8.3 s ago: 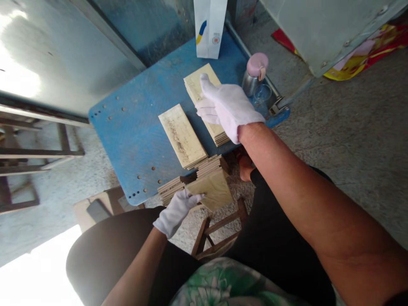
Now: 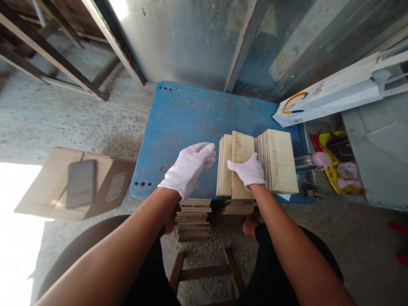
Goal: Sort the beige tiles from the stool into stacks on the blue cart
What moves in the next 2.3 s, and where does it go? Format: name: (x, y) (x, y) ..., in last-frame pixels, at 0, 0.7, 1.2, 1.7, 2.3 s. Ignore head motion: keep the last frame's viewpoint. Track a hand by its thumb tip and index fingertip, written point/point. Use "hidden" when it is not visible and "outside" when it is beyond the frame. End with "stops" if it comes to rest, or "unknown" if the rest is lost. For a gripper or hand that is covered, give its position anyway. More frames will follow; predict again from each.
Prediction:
beige rectangular tile: (243, 162) (234, 161) (231, 164) (231, 170) (231, 170)
left hand: (215, 145)/(217, 149) (209, 146)/(213, 150) (213, 148)/(218, 152) (220, 159)/(223, 162) (229, 168)/(230, 169)
right hand: (229, 162)/(258, 154) (222, 162)/(253, 154) (236, 150)/(254, 147) (262, 188)/(260, 190) (243, 218)/(244, 208)

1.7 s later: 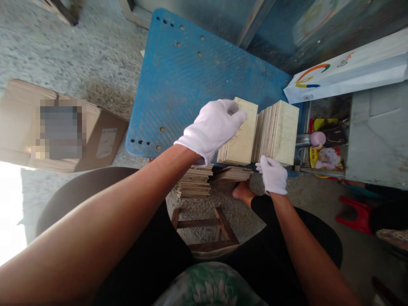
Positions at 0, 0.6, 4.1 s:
left hand: (242, 116)/(242, 120) (247, 127)/(245, 130) (232, 88)/(228, 90)
right hand: (262, 157)/(259, 160) (238, 183)/(240, 175) (230, 133)/(257, 128)

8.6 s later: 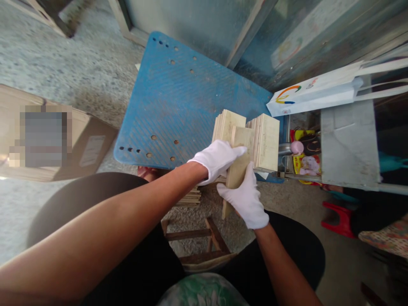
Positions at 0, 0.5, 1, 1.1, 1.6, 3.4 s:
beige rectangular tile: (237, 168) (241, 149) (234, 138) (232, 137) (230, 137) (229, 142)
right hand: (218, 185)/(252, 164) (230, 157)/(247, 148) (222, 142)/(246, 138) (220, 141)/(245, 137) (219, 139)/(247, 136) (225, 193)/(227, 191)

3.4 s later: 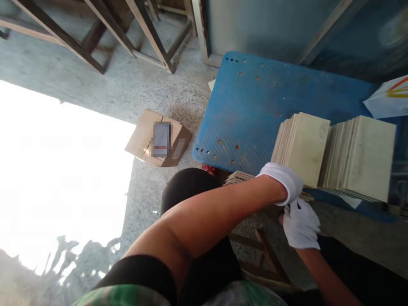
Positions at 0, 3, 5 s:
left hand: (288, 197)/(290, 192) (294, 200)/(287, 192) (287, 190)/(281, 184)
right hand: (288, 207)/(290, 205) (297, 147)/(341, 143) (291, 202)/(299, 190)

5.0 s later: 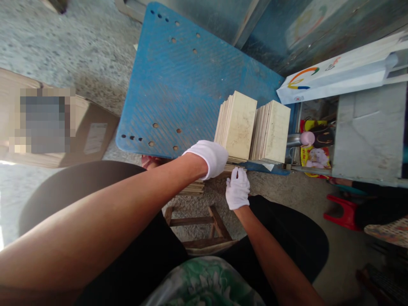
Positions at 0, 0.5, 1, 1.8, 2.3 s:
beige rectangular tile: hidden (221, 183) (235, 185) (245, 165) (246, 157)
right hand: (230, 179)/(236, 168) (229, 188)/(230, 183) (246, 189)/(246, 188) (244, 178)/(265, 163) (227, 169)/(261, 151)

